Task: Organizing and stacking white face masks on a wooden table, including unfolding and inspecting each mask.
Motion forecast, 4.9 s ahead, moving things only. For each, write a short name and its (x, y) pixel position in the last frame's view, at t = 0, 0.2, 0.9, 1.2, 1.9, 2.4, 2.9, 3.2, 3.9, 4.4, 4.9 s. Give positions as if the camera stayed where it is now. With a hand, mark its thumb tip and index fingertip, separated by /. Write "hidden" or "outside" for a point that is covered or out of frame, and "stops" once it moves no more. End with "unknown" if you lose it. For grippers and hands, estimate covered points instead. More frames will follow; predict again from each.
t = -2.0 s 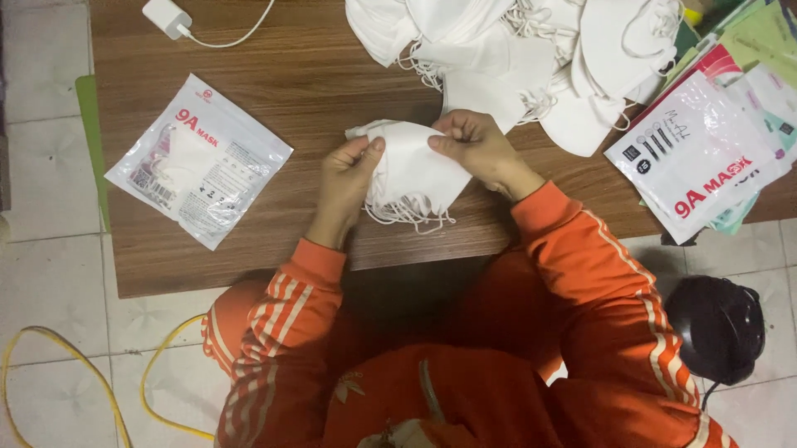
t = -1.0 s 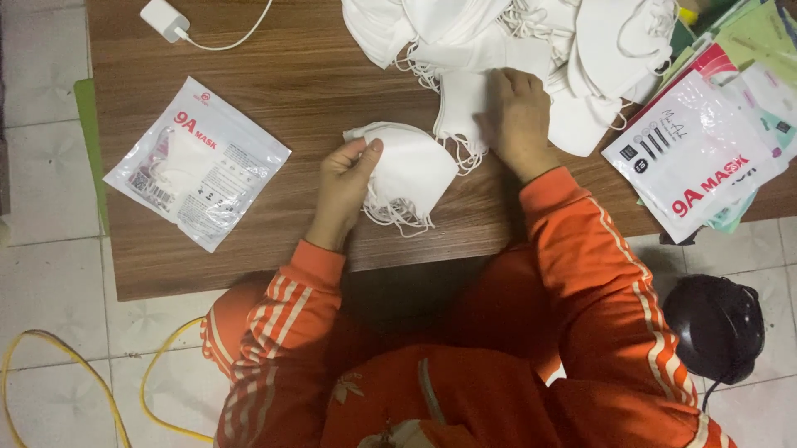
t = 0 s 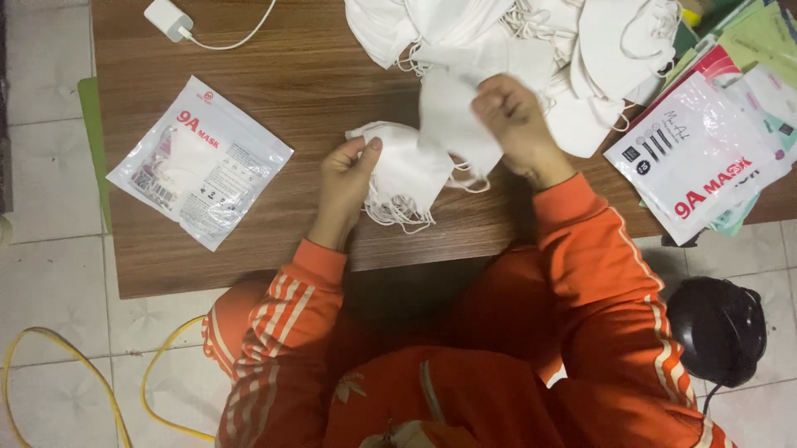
white face mask: (458, 122) (420, 162) (413, 166) hidden hidden hidden hidden hidden hidden hidden hidden
white face mask: hidden (482, 99) (482, 99) (474, 105) (471, 109) (475, 96) (416, 160) (413, 164) hidden hidden hidden
white face mask: hidden hidden hidden hidden hidden hidden (478, 97) (478, 97) (470, 108) (456, 135) (416, 161)
right hand: (476, 99)/(477, 91) (438, 133)/(441, 130) (422, 144)/(427, 142) (472, 115)/(486, 76) (494, 103)/(494, 83) (500, 84)/(500, 77) (433, 140)/(438, 135) (426, 144)/(430, 140) (488, 105)/(493, 87) (475, 110)/(474, 105) (436, 140)/(442, 136)

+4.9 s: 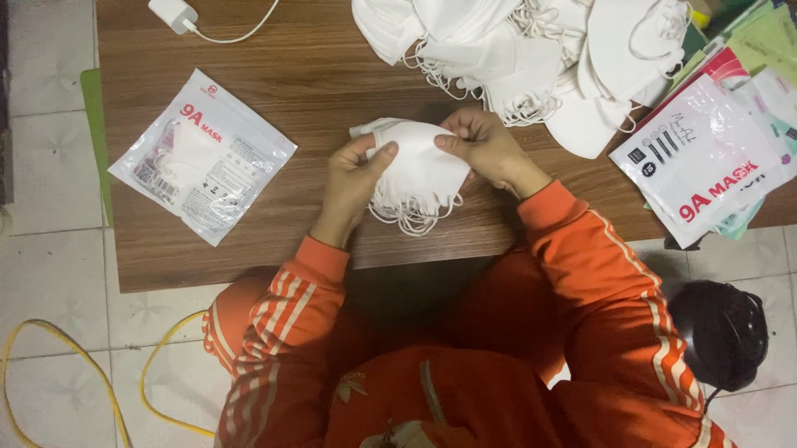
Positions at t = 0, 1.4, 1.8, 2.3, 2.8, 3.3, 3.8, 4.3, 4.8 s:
stack of white face masks: (413, 165) (354, 125) (395, 151) (404, 154) (413, 159) (407, 152) (403, 152) (398, 156) (411, 159)
small pile of white face masks: hidden (422, 141) (480, 101) stops
white face mask: hidden hidden (481, 95) (488, 83) (419, 156) (412, 148) (408, 148) hidden hidden
white face mask: hidden hidden hidden hidden (483, 92) (483, 92) (479, 98) (440, 142) (416, 157)
left hand: (391, 145)/(388, 136) (311, 117)/(310, 109) (363, 138)/(360, 126) (375, 138)/(371, 119) (384, 136)/(385, 125) (370, 131)/(374, 122) (367, 134)/(369, 124) (373, 134)/(375, 124) (386, 136)/(385, 128)
right hand: (439, 138)/(444, 134) (436, 141)/(444, 113) (498, 100)/(507, 57) (511, 73)/(522, 69) (433, 136)/(442, 124) (468, 98)/(475, 83) (497, 100)/(502, 75) (458, 114)/(463, 105) (428, 136)/(439, 129)

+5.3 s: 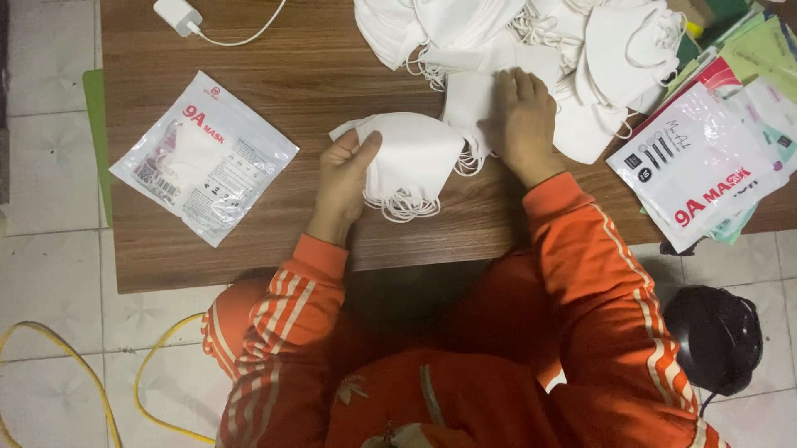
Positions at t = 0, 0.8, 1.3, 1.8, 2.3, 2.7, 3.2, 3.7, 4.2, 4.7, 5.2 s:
stack of white face masks: (408, 158) (409, 158) (410, 158) (411, 158) (410, 159) (407, 159) (416, 164) (244, 99) (368, 131) (402, 186) (403, 166)
white face mask: (477, 103) (477, 107) (476, 108) (476, 108) (476, 109) (492, 71) (423, 159) hidden hidden hidden hidden
thin bunch of white face masks: hidden hidden hidden hidden hidden hidden hidden (369, 152) (413, 86) (409, 97) (409, 97)
left hand: (374, 139)/(378, 127) (377, 139)/(379, 127) (377, 140)/(382, 127) (378, 141)/(382, 128) (380, 136)/(380, 130) (378, 135)/(380, 131) (390, 142)/(388, 132) (317, 105)/(322, 98) (328, 113)/(330, 106) (376, 145)/(365, 122) (337, 131)/(378, 133)
right hand: (484, 119)/(502, 68) (495, 116)/(499, 75) (496, 116)/(499, 78) (494, 107)/(495, 89) (497, 118)/(498, 101) (526, 70)/(527, 66) (438, 144)/(443, 139) (399, 171)/(395, 157) (408, 153)/(410, 122) (424, 195)/(408, 159) (407, 184)/(413, 174)

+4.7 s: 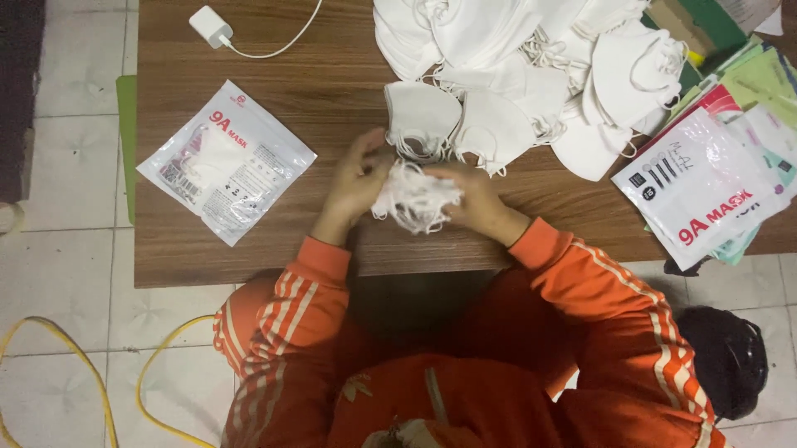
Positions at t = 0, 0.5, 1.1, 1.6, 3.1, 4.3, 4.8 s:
stack of white face masks: (415, 195) (417, 176) (419, 180) (413, 180) (402, 196) (414, 200) (416, 203)
left hand: (391, 156)/(382, 134) (357, 140)/(394, 144) (383, 136)/(405, 148) (404, 168)/(401, 153) (384, 141)/(401, 151) (392, 141)/(407, 155) (393, 135)/(410, 153)
right hand: (435, 206)/(421, 170) (419, 195)/(425, 185) (425, 189)/(420, 162) (429, 180)/(432, 143) (427, 188)/(418, 163) (436, 178)/(430, 160) (427, 186)/(424, 157)

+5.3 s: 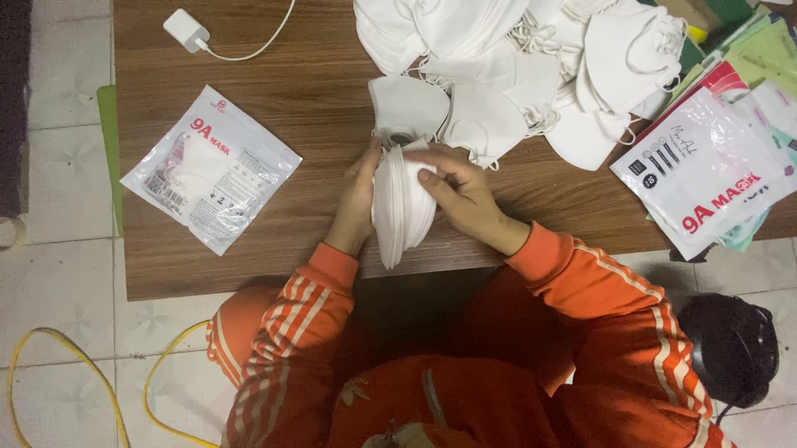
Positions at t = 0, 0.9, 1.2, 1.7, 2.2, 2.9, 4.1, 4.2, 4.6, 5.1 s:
stack of white face masks: (401, 202) (402, 202) (401, 200) (400, 201) (403, 201) (405, 199) (418, 169) (419, 169) (423, 182) (419, 194)
left hand: (379, 134)/(398, 150) (379, 133)/(396, 147) (380, 139)/(395, 149) (376, 136)/(392, 147) (377, 132)/(394, 146) (378, 136)/(393, 153) (423, 210)/(395, 163) (415, 206)/(396, 170) (411, 202)/(409, 178) (416, 223)/(409, 195)
right hand: (421, 172)/(410, 151) (403, 190)/(400, 160) (413, 176)/(403, 153) (407, 183)/(403, 147) (401, 202)/(402, 160) (407, 191)/(408, 143) (447, 189)/(449, 163) (444, 191)/(445, 167) (447, 187)/(449, 175) (441, 218)/(448, 193)

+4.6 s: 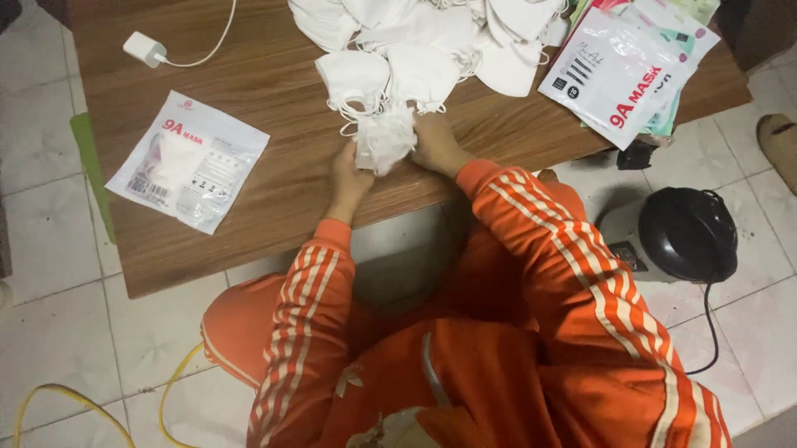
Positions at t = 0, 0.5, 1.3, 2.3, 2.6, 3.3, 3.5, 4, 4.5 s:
stack of white face masks: (384, 139) (381, 149) (283, 169) (240, 94) (341, 142) (422, 132) (425, 140) (371, 190) (375, 183)
white 9A mask bag with red lettering and black bars: (610, 77) (610, 77) (609, 68) (333, 200) (325, 197) (309, 187) (310, 183) (314, 190) (307, 181)
left hand: (378, 161)/(370, 139) (385, 177)/(374, 153) (314, 174)/(297, 178) (276, 119)/(251, 111) (344, 164)/(329, 151) (381, 200)/(355, 175) (372, 188)/(354, 172) (359, 183)/(356, 175) (341, 174)/(337, 167)
right hand: (407, 140)/(406, 128) (407, 167)/(407, 141) (555, 110)/(557, 85) (320, 159)/(318, 162) (398, 105)/(350, 121) (426, 131)/(428, 118) (429, 136)/(429, 125) (377, 185)/(373, 165) (370, 185)/(369, 171)

